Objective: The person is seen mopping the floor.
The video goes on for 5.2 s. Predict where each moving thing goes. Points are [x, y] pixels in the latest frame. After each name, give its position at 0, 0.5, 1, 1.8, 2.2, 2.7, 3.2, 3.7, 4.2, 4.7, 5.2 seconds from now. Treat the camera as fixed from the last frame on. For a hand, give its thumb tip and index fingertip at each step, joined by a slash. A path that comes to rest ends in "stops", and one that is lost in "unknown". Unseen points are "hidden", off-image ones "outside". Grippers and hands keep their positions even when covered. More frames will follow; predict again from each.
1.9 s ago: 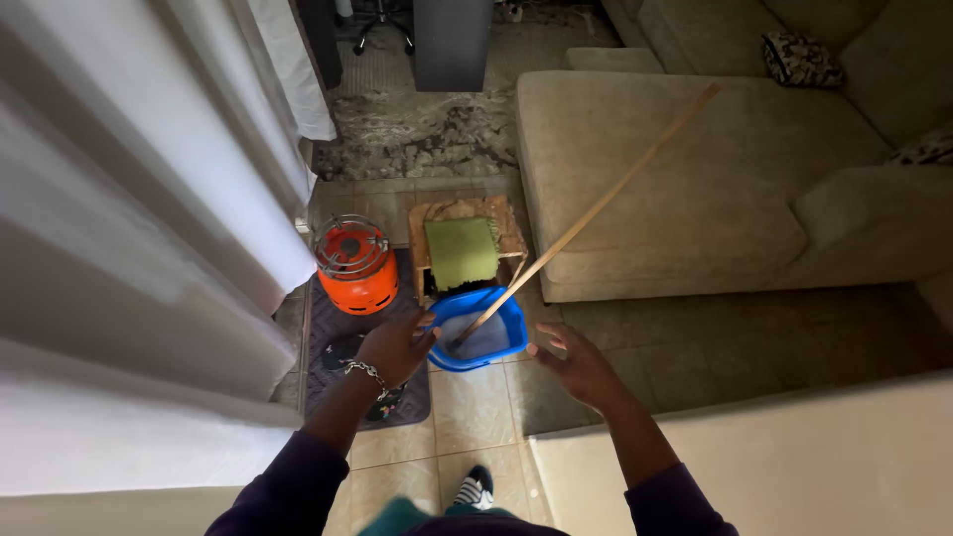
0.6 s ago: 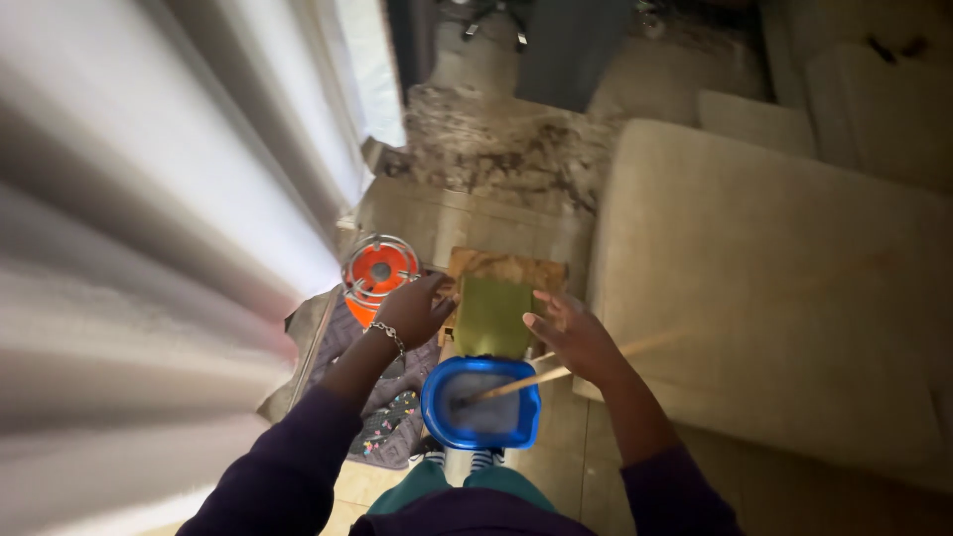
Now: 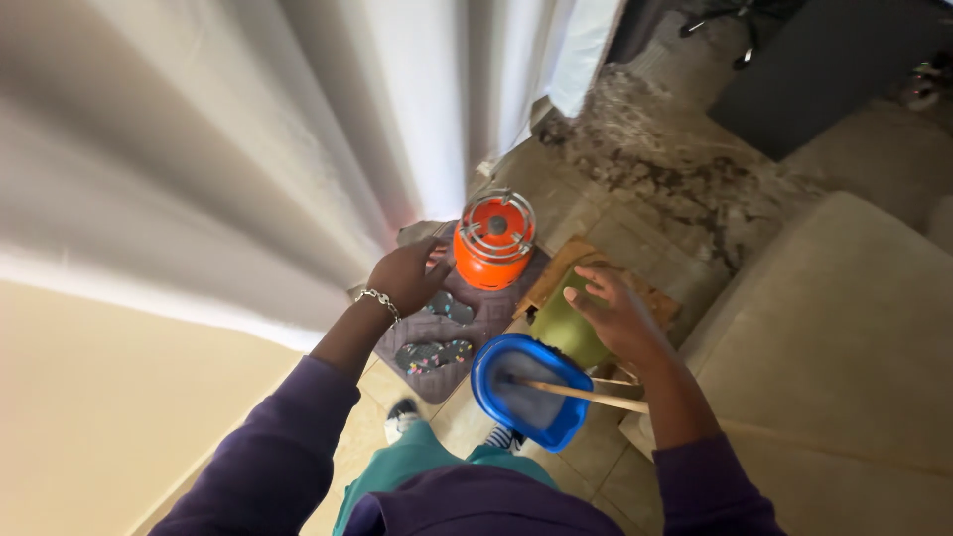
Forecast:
black patterned flip-flop: [448, 307] [448, 307] [448, 307] [448, 307] [466, 255] [440, 274] [423, 248] [450, 155] [481, 112] [492, 86] [478, 63]
black patterned flip-flop: [435, 354] [435, 354] [435, 354] [435, 354] [467, 312] [449, 316] [433, 302] [454, 214] [488, 152] [501, 114] [491, 75]
left hand: [449, 265]/[445, 245] [401, 246]/[402, 235] [408, 240]/[404, 234] [435, 253]/[441, 240] [443, 268]/[448, 263] [435, 277]/[436, 276] [431, 247]/[427, 247] [448, 168]/[448, 154] [453, 121]/[458, 96] [442, 124]/[435, 95] [430, 163]/[422, 155]
right hand: [567, 293]/[577, 269] [464, 257]/[488, 231] [447, 253]/[460, 235] [446, 280]/[458, 277] [441, 287]/[460, 276] [442, 281]/[442, 281] [428, 251]/[430, 258] [450, 166]/[453, 171] [482, 122]/[480, 125] [497, 88]/[501, 90] [468, 88]/[469, 88]

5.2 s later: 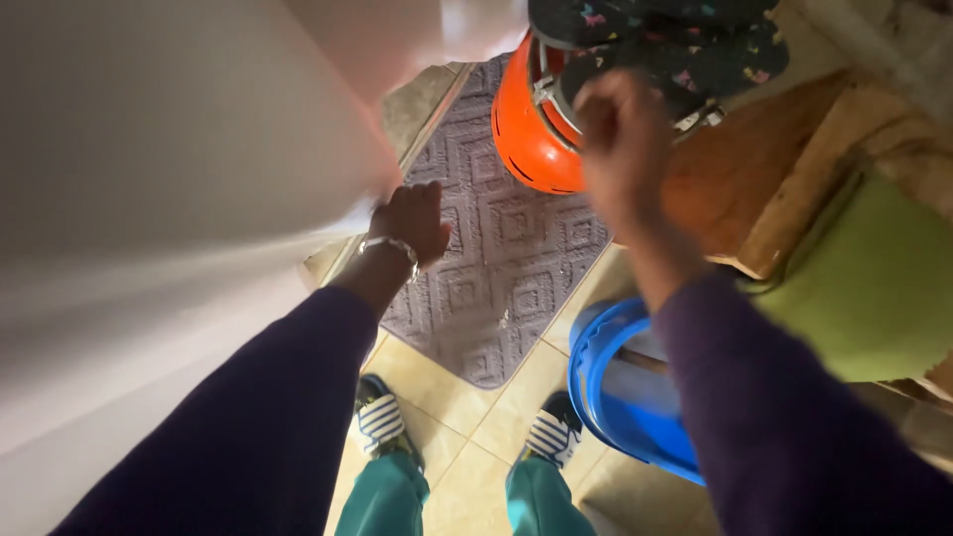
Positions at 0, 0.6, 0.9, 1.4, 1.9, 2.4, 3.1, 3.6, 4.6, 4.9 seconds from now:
grey patterned doormat: [499, 238] [499, 238] [499, 238] [523, 194] [529, 196] [527, 205] [557, 182] [461, 130] stops
left hand: [448, 230]/[432, 200] [443, 253]/[423, 227] [412, 235]/[378, 210] [393, 221]/[381, 215] [409, 192]/[386, 186] [423, 122]/[443, 129] [499, 94]/[512, 88] [517, 131]/[493, 74] [493, 307]/[486, 280] [558, 472]/[545, 377]
right hand: [589, 97]/[592, 98] [550, 291]/[550, 290] [553, 294]/[565, 301] [529, 316]/[539, 319] [526, 315]/[533, 307] [593, 263]/[588, 252] [670, 222]/[661, 213] [665, 202]/[651, 207] [608, 360]/[600, 334] outside/[701, 503]

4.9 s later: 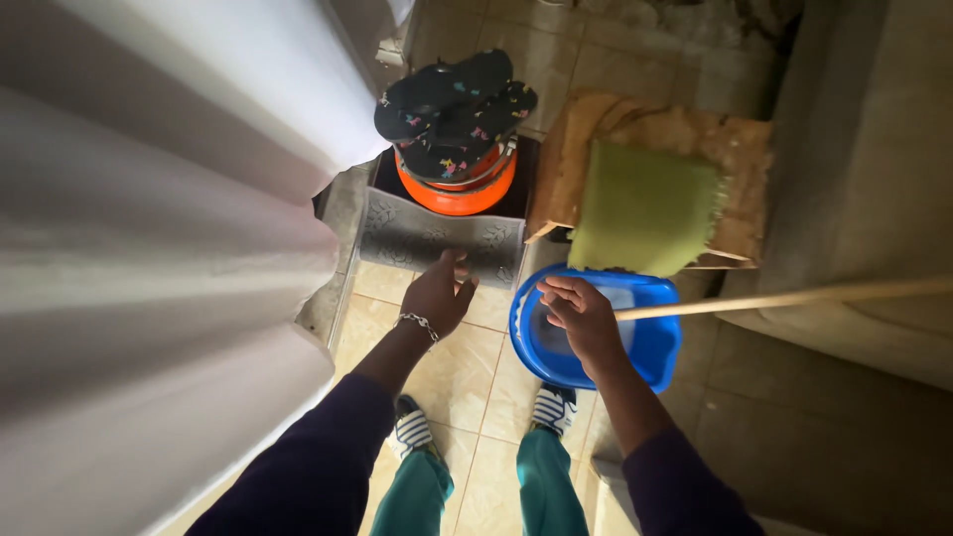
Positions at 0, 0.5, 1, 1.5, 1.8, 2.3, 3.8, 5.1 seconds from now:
left hand: [475, 281]/[462, 255] [531, 296]/[520, 261] [519, 265]/[504, 234] [557, 238]/[545, 209] [648, 144]/[623, 129] [881, 108]/[831, 71] [796, 343]/[741, 344] [615, 508]/[582, 500]
right hand: [551, 295]/[546, 282] [683, 321]/[673, 297] [733, 323]/[723, 295] [849, 313]/[882, 262] outside outside outside/[949, 83] [720, 419]/[653, 365]

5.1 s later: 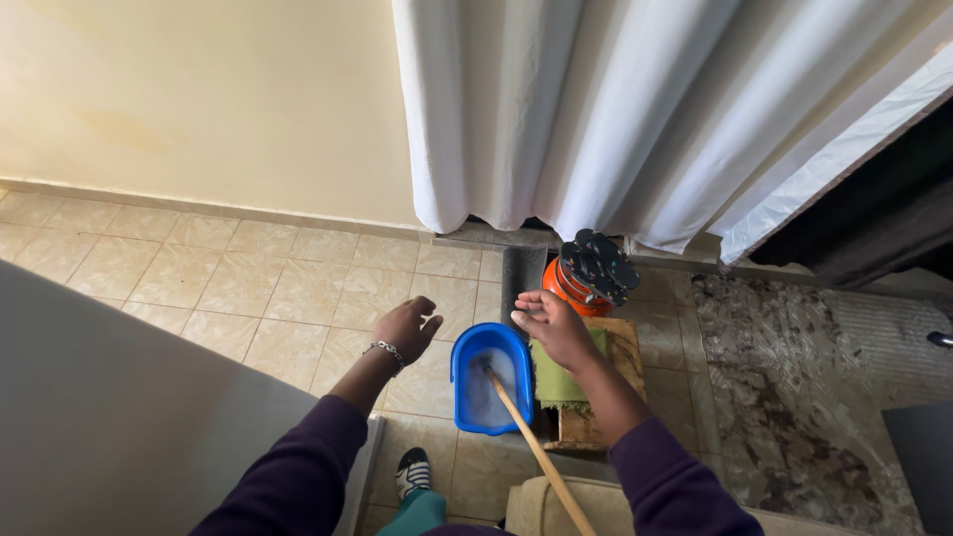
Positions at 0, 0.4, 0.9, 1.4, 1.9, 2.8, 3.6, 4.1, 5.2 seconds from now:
left hand: [440, 319]/[431, 311] [436, 288]/[427, 280] [380, 187]/[371, 179] [317, 68]/[304, 60] outside outside outside outside [361, 68]/[345, 53]
right hand: [514, 315]/[520, 298] [511, 283]/[518, 270] [461, 183]/[470, 170] [416, 75]/[434, 53] [393, 1]/outside outside outside outside [510, 84]/[532, 52]

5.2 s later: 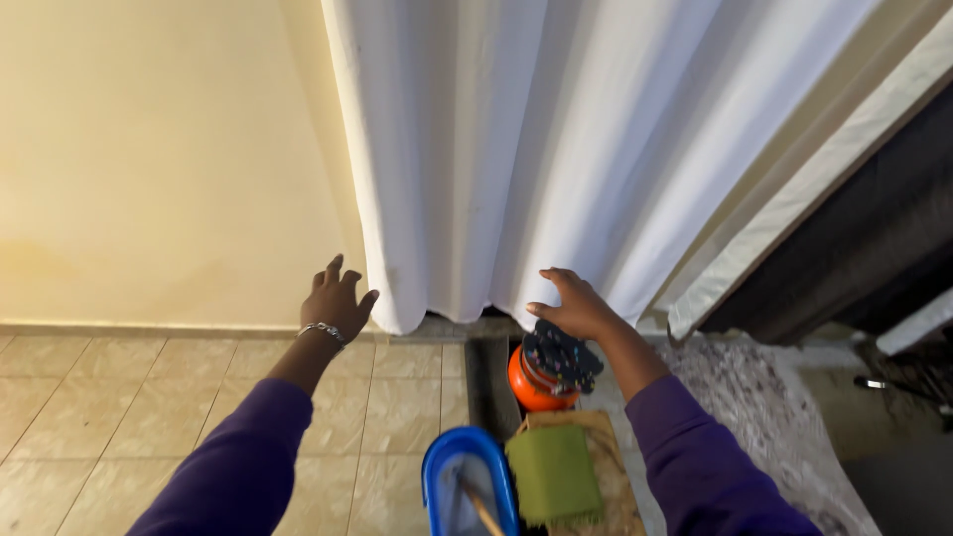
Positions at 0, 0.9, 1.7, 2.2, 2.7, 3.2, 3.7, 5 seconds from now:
wooden-handled mop: [485, 514] [485, 514] [485, 514] outside outside [537, 511] [520, 492] [516, 410]
left hand: [375, 297]/[356, 279] [396, 428]/[381, 400] outside/[428, 508] outside/[428, 513] outside/[431, 517] outside/[502, 512] [486, 512]/[503, 478] [581, 342]/[542, 319]
right hand: [530, 307]/[543, 269] [612, 503]/[635, 456] outside outside outside [532, 499]/[511, 518] [531, 474]/[495, 492] [540, 265]/[548, 273]

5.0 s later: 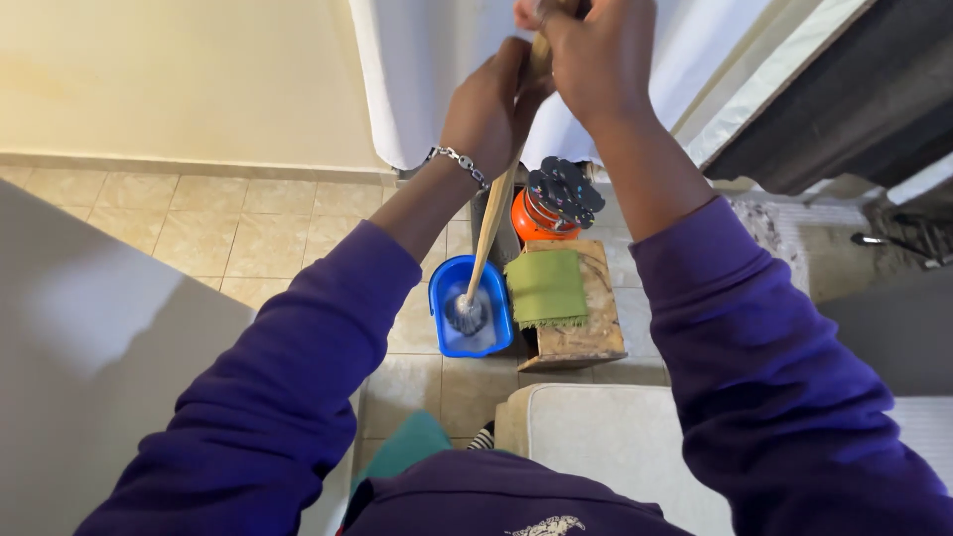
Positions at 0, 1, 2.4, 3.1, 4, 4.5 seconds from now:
wooden-handled mop: [508, 164] [512, 177] [505, 185] [488, 193] [468, 204] [479, 201]
left hand: [555, 82]/[528, 66] [542, 121]/[527, 95] [517, 177]/[510, 169] [493, 209]/[478, 204] [480, 215]/[469, 208] [490, 215]/[479, 209]
right hand: outside/[531, 6] outside/[545, 5] [579, 158]/[542, 161] [543, 212]/[529, 222] [518, 247]/[533, 213] [525, 250]/[533, 216]

